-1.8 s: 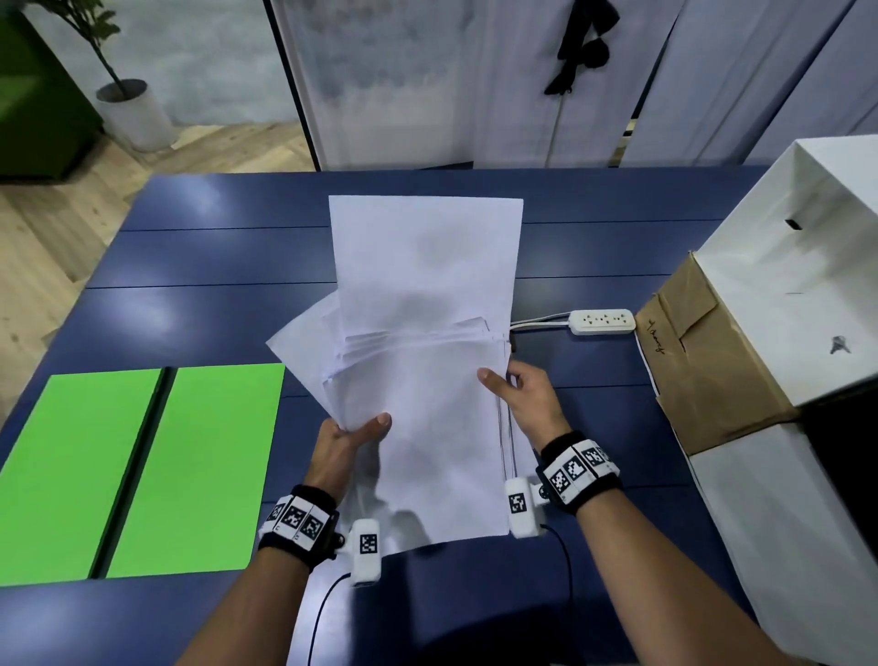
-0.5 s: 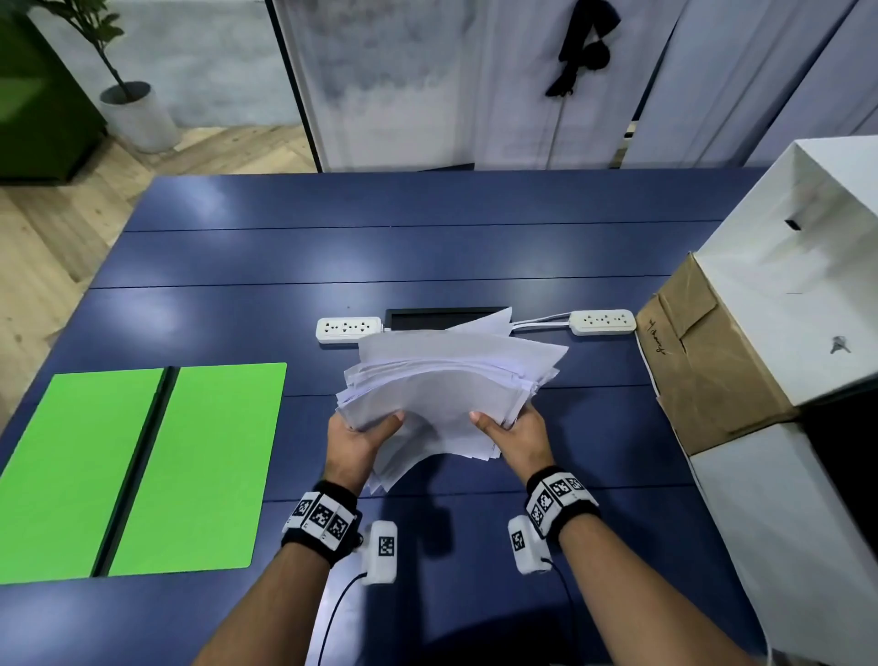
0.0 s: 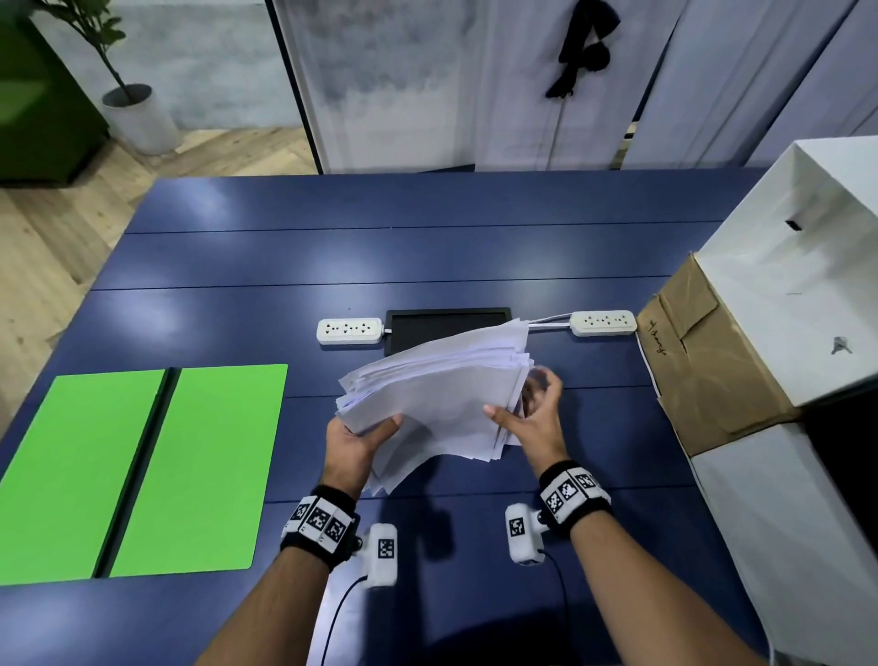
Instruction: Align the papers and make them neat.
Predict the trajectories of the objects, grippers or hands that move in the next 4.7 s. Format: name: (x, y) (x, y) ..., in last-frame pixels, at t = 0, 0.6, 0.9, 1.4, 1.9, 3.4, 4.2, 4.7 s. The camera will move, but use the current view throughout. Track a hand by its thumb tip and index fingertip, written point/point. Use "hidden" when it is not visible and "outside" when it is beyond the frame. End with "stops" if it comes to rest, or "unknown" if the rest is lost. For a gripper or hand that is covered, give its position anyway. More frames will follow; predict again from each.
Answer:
left hand: (400, 422)/(390, 399) (393, 423)/(385, 400) (396, 416)/(391, 405) (399, 417)/(387, 393) (398, 418)/(387, 397) (367, 377)/(378, 390) (349, 387)/(371, 393) (412, 382)/(388, 368)
right hand: (485, 412)/(527, 368) (478, 405)/(486, 379) (474, 410)/(479, 392) (468, 408)/(489, 381) (496, 344)/(507, 346) (483, 348)/(498, 347) (483, 352)/(498, 337) (477, 374)/(488, 355)

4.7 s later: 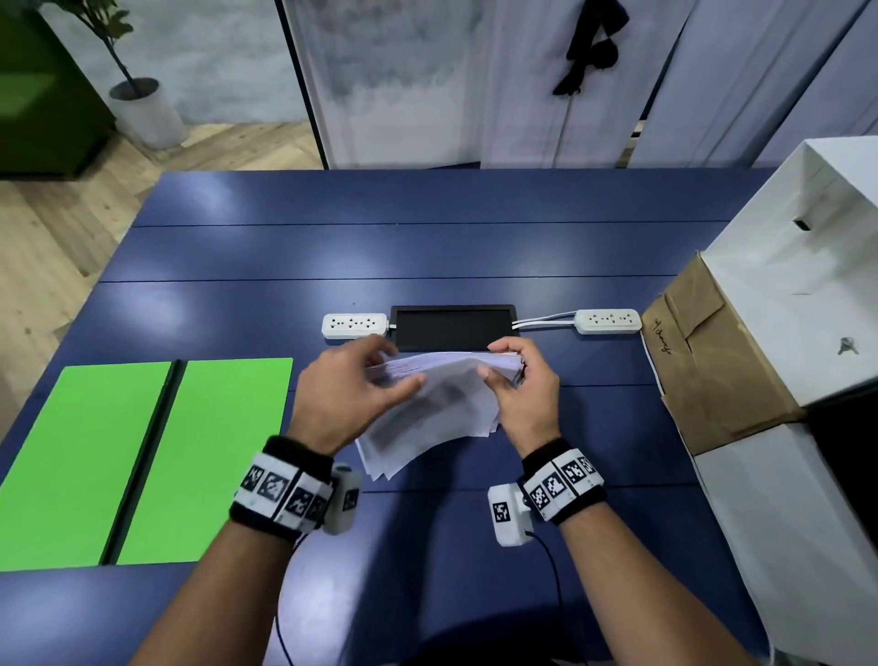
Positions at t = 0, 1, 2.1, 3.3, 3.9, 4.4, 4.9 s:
stack of white papers: (436, 401) (446, 383) (442, 400) (446, 420) (453, 425) stops
left hand: (418, 376)/(394, 362) (367, 406)/(362, 386) (378, 446)/(381, 431) (370, 445)/(372, 431) (393, 468)/(386, 447) (386, 456)/(376, 437) (379, 440)/(372, 427)
right hand: (482, 370)/(494, 350) (532, 390)/(536, 368) (525, 427)/(523, 407) (524, 427)/(531, 408) (513, 449)/(516, 434) (520, 435)/(520, 413) (527, 426)/(531, 410)

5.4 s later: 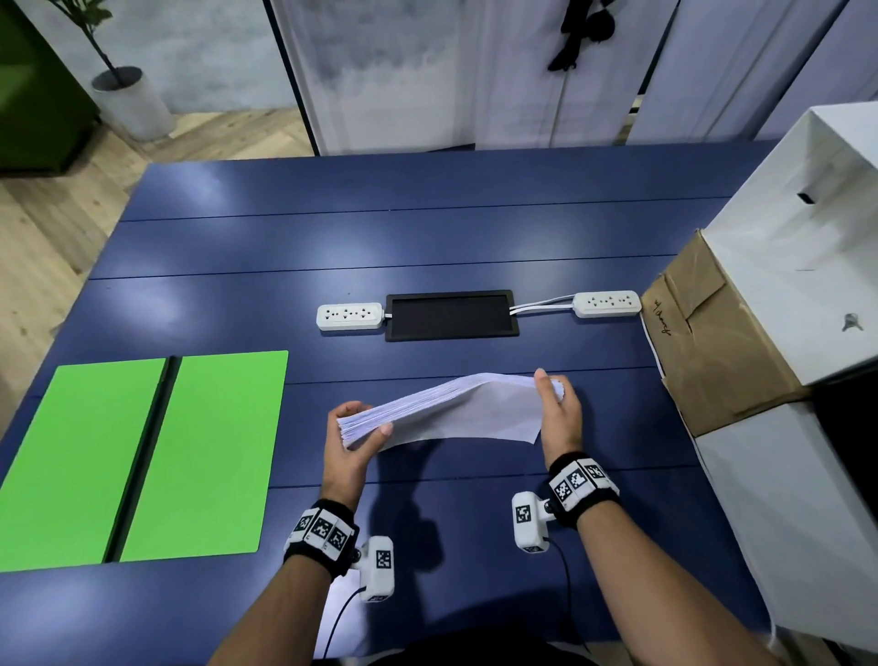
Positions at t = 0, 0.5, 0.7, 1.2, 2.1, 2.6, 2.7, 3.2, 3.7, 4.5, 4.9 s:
stack of white papers: (453, 409) (454, 410) (453, 408) (452, 406) (452, 407) (461, 409) (464, 406) (456, 402) (448, 377) (435, 390) (438, 391)
left hand: (389, 427)/(367, 411) (354, 412)/(368, 412) (359, 404)/(366, 410) (383, 427)/(366, 416) (389, 436)/(366, 421) (443, 395)/(453, 371) (444, 390)/(453, 371) (441, 386)/(448, 382) (403, 403)/(401, 380) (395, 375)/(380, 369) (372, 351)/(373, 370)
right hand: (540, 372)/(536, 394) (543, 374)/(536, 390) (545, 376)/(533, 382) (524, 399)/(531, 393) (520, 411)/(523, 397) (518, 415)/(520, 399) (517, 414)/(520, 396) (519, 423)/(548, 396) (486, 375)/(493, 361) (470, 383)/(486, 359) (512, 353)/(503, 356)

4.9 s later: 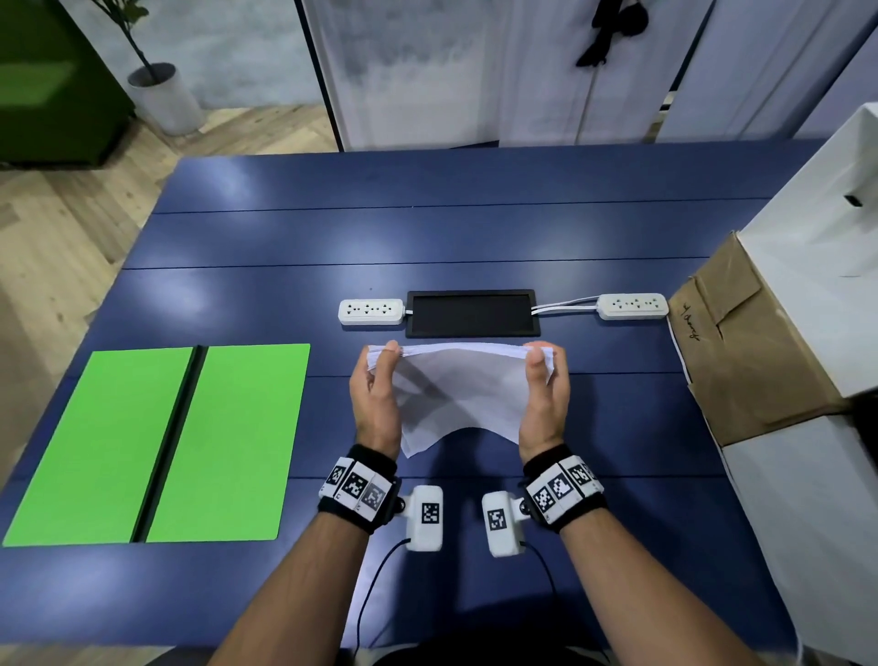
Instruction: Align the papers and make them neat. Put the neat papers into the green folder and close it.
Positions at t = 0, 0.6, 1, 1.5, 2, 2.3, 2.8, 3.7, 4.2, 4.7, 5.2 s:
stack of white papers: (460, 389) (459, 385) (454, 377) (457, 378) (458, 383) (454, 388) (454, 389) (430, 469) (456, 461) (496, 453) (540, 459)
green folder with black spine: (171, 441) (171, 441) (171, 441) (171, 441) (171, 441) (171, 441) (171, 441) (171, 441) (159, 441) (278, 469) (360, 477)
left hand: (395, 347)/(396, 366) (408, 358)/(403, 356) (418, 379)/(401, 357) (425, 401)/(412, 384) (430, 417)/(424, 397) (427, 415)/(422, 397) (429, 421)/(424, 405) (414, 480)/(412, 469) (249, 502)/(247, 466) (372, 529)/(377, 487) (341, 525)/(323, 475)
right hand: (537, 353)/(527, 355) (517, 350)/(524, 342) (499, 369)/(523, 337) (493, 391)/(504, 371) (486, 418)/(493, 393) (489, 407)/(494, 391) (487, 406)/(489, 396) (474, 469)/(472, 451) (502, 462)/(506, 446) (548, 448)/(547, 435) (584, 453)/(580, 438)

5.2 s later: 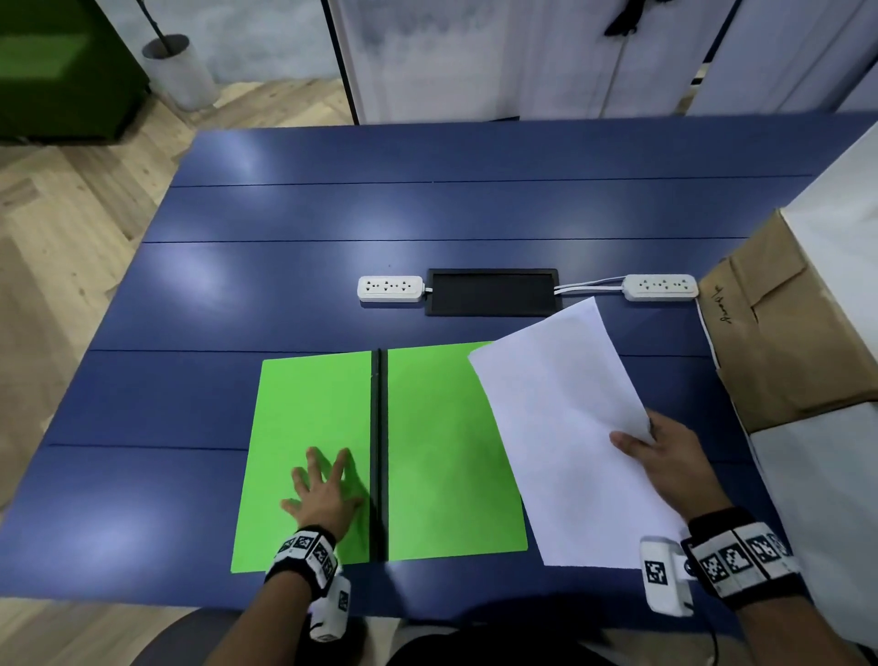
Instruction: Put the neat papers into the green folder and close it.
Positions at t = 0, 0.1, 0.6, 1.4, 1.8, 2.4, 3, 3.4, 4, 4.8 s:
stack of white papers: (573, 437) (576, 437) (526, 434) (506, 446) (519, 452) (519, 452) hidden hidden hidden hidden
green folder with black spine: (380, 453) (384, 453) (438, 451) (438, 451) (437, 451) (493, 454) (512, 450) (501, 447) (291, 413) (240, 385)
left hand: (361, 499)/(344, 450) (374, 505)/(356, 454) (430, 502)/(409, 449) (410, 501)/(378, 451) (344, 513)/(296, 511) (454, 470)/(462, 477) (473, 495)/(452, 491) (468, 485)/(436, 475) (248, 457)/(213, 451) (283, 435)/(291, 406)
right hand: (613, 434)/(609, 419) (614, 436)/(610, 418) (554, 436)/(554, 419) (542, 447)/(560, 439) (560, 475)/(574, 465) (585, 458)/(577, 467) (574, 493)/(577, 475) (563, 490)/(565, 469) (529, 460)/(529, 426) (527, 462)/(524, 427)

